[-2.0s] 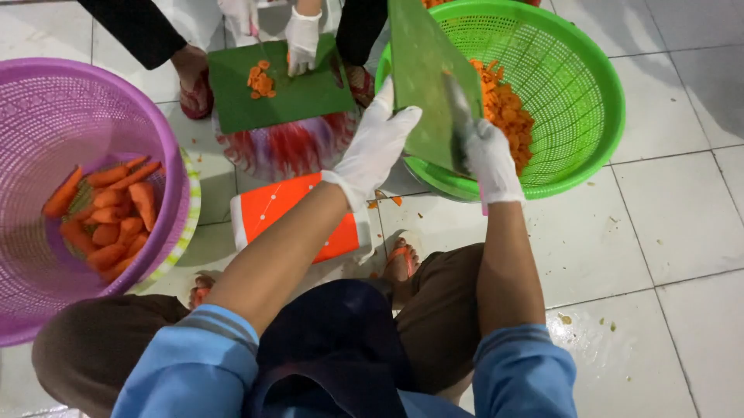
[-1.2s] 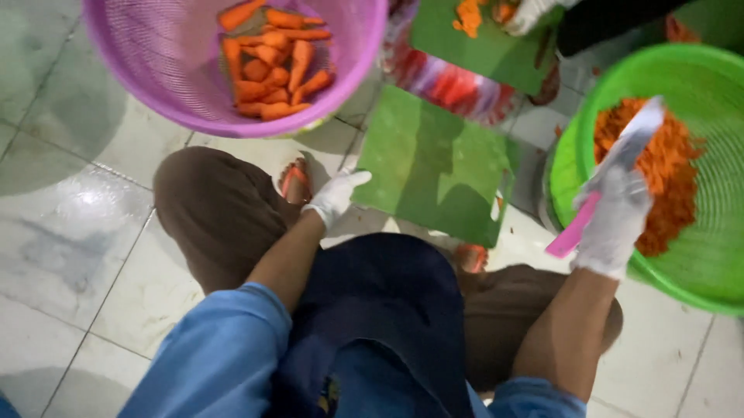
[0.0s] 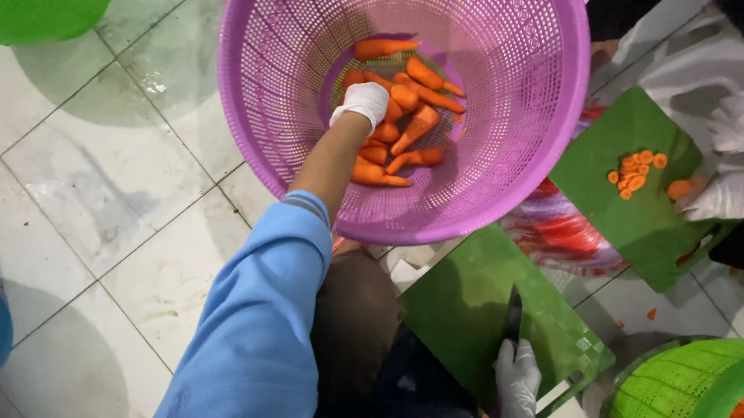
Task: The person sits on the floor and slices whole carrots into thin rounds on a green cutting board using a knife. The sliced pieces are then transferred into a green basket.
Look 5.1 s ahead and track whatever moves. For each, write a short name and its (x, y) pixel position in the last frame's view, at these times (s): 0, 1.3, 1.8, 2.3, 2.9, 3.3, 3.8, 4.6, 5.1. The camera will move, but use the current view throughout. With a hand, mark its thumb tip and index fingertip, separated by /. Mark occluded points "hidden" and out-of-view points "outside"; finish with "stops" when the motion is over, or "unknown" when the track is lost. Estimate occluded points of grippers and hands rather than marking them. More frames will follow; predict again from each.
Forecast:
knife with pink handle: (513, 337) (548, 362) (552, 372) (561, 414) (525, 381) (512, 365) (549, 395) outside outside
carrot: (416, 127) hidden (463, 121) (561, 409) (512, 359) (511, 358) (534, 379) (532, 372) (531, 367)
left hand: (371, 83)/(365, 88) (448, 140)/(452, 137) (455, 140)/(440, 124) (521, 368)/(529, 322) (483, 336)/(507, 317) (480, 333)/(505, 315) (504, 352)/(523, 331) (520, 339)/(517, 323) (521, 327)/(514, 315)
right hand: (513, 342)/(509, 346) (542, 371)/(540, 377) (551, 369)/(563, 362) outside/(563, 404) (514, 399)/(523, 394) (497, 380)/(508, 378) (533, 415)/(549, 408) outside outside

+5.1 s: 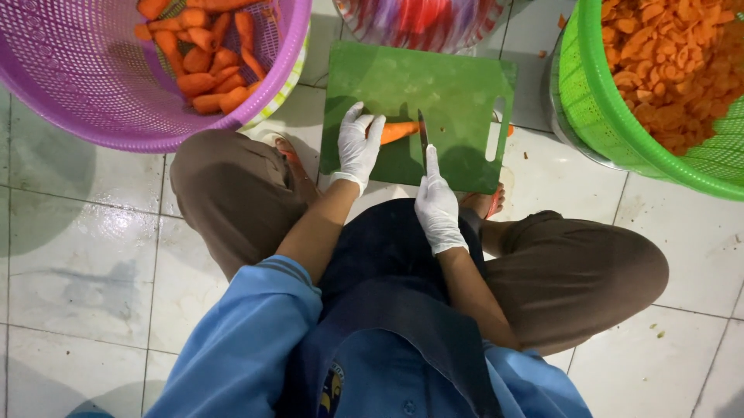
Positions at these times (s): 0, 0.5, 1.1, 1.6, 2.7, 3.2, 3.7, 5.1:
knife with pink handle: (424, 147) (424, 139) (420, 139) (416, 138) (414, 139) stops
left hand: (383, 119)/(377, 116) (382, 120)/(375, 117) (389, 129)/(380, 118) (387, 130)/(381, 118) (385, 134)/(377, 117) (384, 135)/(377, 118) (384, 134)/(377, 117) (375, 134)/(362, 94)
right hand: (418, 174)/(421, 175) (422, 173)/(434, 136) (417, 172)/(426, 135) (415, 172)/(422, 136) (414, 175)/(421, 138) (409, 171)/(415, 134) stops

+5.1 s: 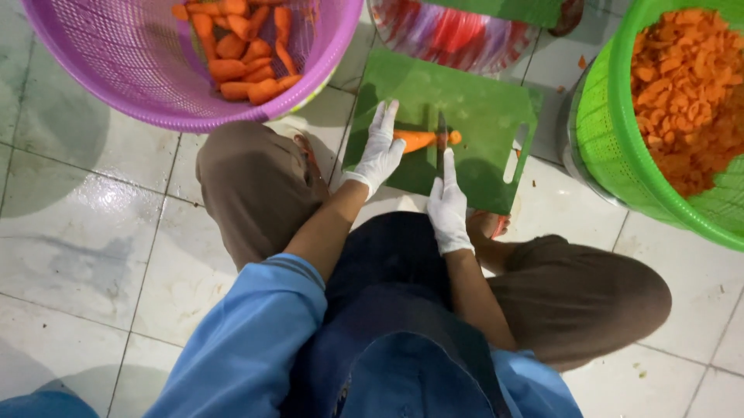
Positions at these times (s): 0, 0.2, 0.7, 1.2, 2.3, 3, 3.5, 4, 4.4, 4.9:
right hand: (433, 180)/(448, 146) (434, 180)/(446, 146) (432, 181)/(445, 144) (428, 179)/(438, 144) (426, 183)/(435, 148) (425, 173)/(435, 136) (430, 181)/(440, 145) (423, 170)/(431, 144) (425, 183)/(434, 145) (428, 180)/(439, 142)

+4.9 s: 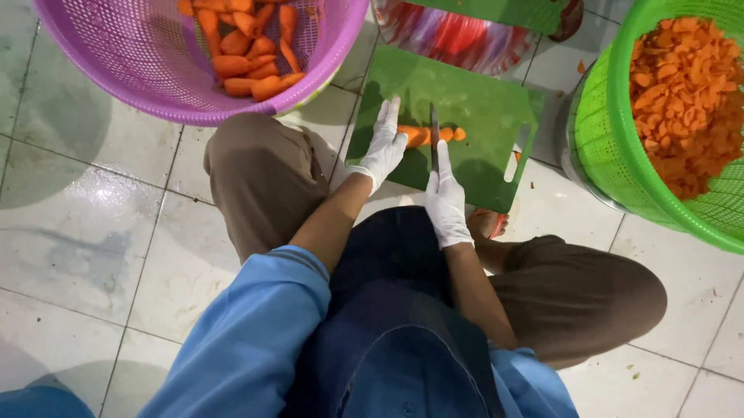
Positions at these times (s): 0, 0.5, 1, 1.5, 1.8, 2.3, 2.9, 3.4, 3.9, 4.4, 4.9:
right hand: (429, 177)/(441, 139) (423, 169)/(431, 136) (422, 176)/(431, 142) (425, 174)/(434, 137) (422, 169)/(428, 135) (421, 173)/(430, 135) (421, 170)/(428, 134) (421, 169)/(433, 131) (416, 165)/(425, 130) (418, 171)/(428, 134) (423, 173)/(431, 136)

